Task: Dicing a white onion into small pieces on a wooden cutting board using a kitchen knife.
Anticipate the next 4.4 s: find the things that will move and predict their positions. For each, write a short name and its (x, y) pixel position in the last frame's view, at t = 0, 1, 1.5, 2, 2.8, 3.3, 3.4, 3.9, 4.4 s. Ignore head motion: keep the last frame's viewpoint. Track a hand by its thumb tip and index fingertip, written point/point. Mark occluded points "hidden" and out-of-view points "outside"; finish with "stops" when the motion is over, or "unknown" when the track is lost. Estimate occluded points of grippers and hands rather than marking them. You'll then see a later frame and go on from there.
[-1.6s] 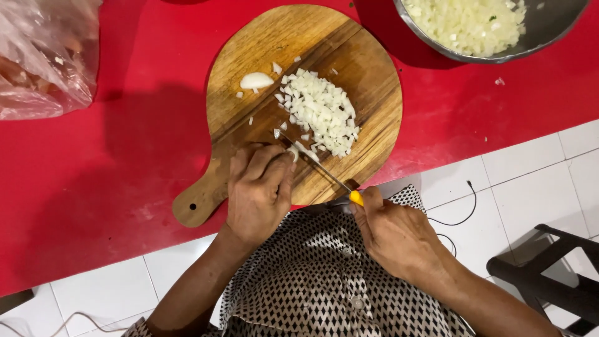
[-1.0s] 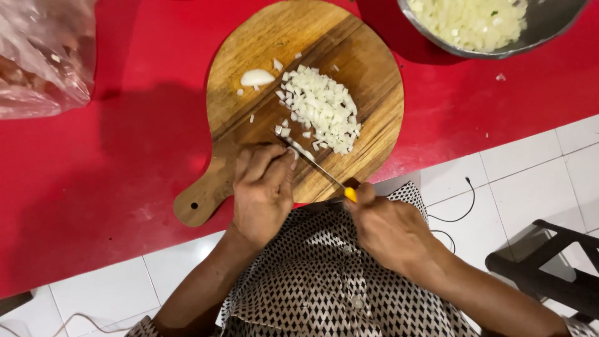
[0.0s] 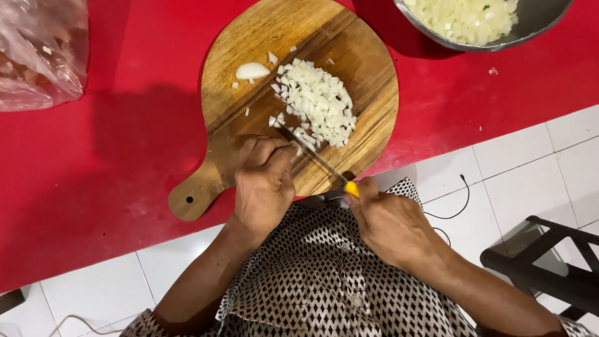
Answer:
yellow-handled kitchen knife: (326, 166) (333, 154) (335, 153) (334, 160) (326, 163) (322, 166) (322, 167) (321, 162) (314, 163)
white onion wedge: (293, 148) (299, 133) (299, 134) (298, 135) (300, 139) (296, 142) (294, 144) (293, 144) (286, 145)
left hand: (286, 152)/(296, 150) (300, 144)/(302, 142) (300, 142)/(302, 141) (300, 141)/(300, 144) (296, 143)/(300, 143) (285, 149)/(296, 146) (281, 153)/(293, 147) (286, 145)/(291, 143) (288, 144)/(290, 147)
right hand: (350, 195)/(360, 193) (356, 190)/(368, 186) (361, 185)/(369, 186) (359, 192)/(371, 187) (345, 188)/(360, 184) (340, 206)/(353, 201) (339, 204)/(349, 204) (341, 199)/(352, 198) (335, 200)/(352, 194)

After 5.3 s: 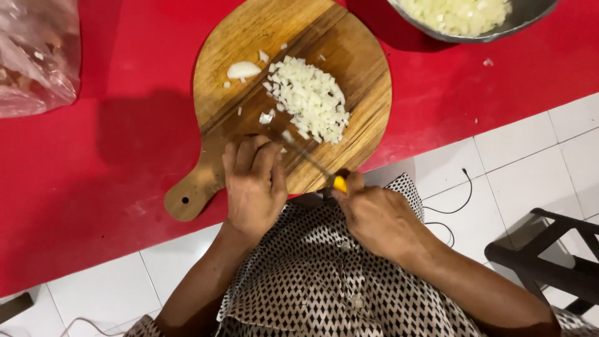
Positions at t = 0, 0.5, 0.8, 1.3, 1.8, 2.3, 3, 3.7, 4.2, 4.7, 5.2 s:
yellow-handled kitchen knife: (314, 162) (304, 166) (316, 163) (334, 144) (327, 155) (321, 145) (324, 147) (324, 150) (324, 154) (324, 159) (313, 162)
white onion wedge: (243, 69) (243, 69) (243, 69) (243, 69) (243, 69) (250, 69) (281, 134) (286, 138) (259, 123) (288, 148) (287, 146)
left hand: (275, 152)/(278, 151) (274, 153)/(278, 155) (269, 158)/(273, 151) (264, 131)/(258, 130) (238, 126)/(249, 108) (243, 82)/(242, 67) (277, 153)/(284, 140) (282, 148)/(280, 137) (253, 137)/(251, 128) (280, 159)/(284, 147) (283, 157)/(288, 145)
right hand: (333, 196)/(351, 195) (322, 197)/(338, 194) (336, 195)/(350, 194) (362, 180)/(369, 183) (351, 192)/(364, 198) (343, 180)/(358, 182) (345, 182)/(358, 187) (352, 183)/(360, 185) (350, 189)/(354, 192) (348, 193)/(360, 192) (336, 201)/(352, 194)

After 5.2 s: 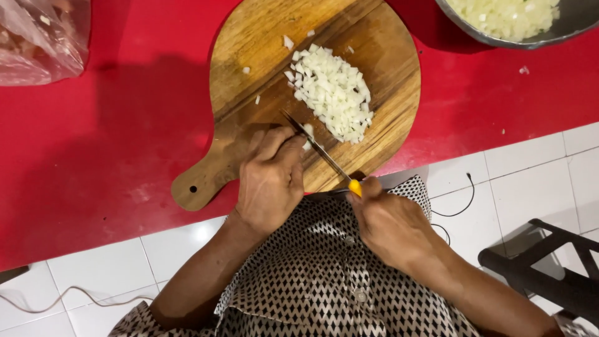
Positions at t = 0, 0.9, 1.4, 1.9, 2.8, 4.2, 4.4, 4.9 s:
yellow-handled kitchen knife: (328, 159) (333, 159) (326, 158) (331, 164) (320, 155) (327, 148) (321, 150) (339, 150)
left hand: (299, 152)/(306, 139) (298, 150)/(306, 146) (299, 146)/(307, 143) (296, 154)/(301, 144) (296, 147)/(303, 146) (293, 134)/(296, 136) (295, 141)/(300, 144) (293, 148)/(298, 149)
right hand: (349, 202)/(366, 196) (358, 196)/(370, 195) (341, 195)/(359, 189) (352, 204)/(363, 201) (339, 193)/(356, 187) (347, 189)/(368, 186) (341, 183)/(361, 180) (361, 181)/(371, 182)

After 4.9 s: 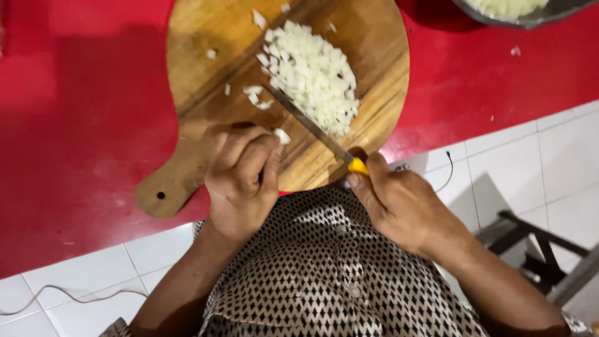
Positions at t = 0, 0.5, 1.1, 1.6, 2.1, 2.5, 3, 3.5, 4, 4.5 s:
yellow-handled kitchen knife: (326, 139) (315, 161) (305, 145) (320, 148) (313, 162) (312, 149) (303, 153) (307, 160) (297, 159) (323, 146)
left hand: (275, 142)/(280, 143) (276, 138)/(280, 140) (276, 147)/(277, 148) (264, 144)/(274, 134) (271, 144)/(276, 144) (273, 144)/(276, 146) (271, 144)/(277, 146) (272, 142)/(275, 144) (267, 145)/(274, 142) (266, 117)/(272, 96)
right hand: (352, 173)/(361, 173) (344, 200)/(356, 191) (328, 186)/(337, 183) (341, 188)/(352, 187) (336, 207)/(348, 206) (333, 191)/(344, 179) (328, 189)/(341, 187) (333, 205)/(346, 199) (327, 200)/(332, 189) (344, 193)/(358, 193)

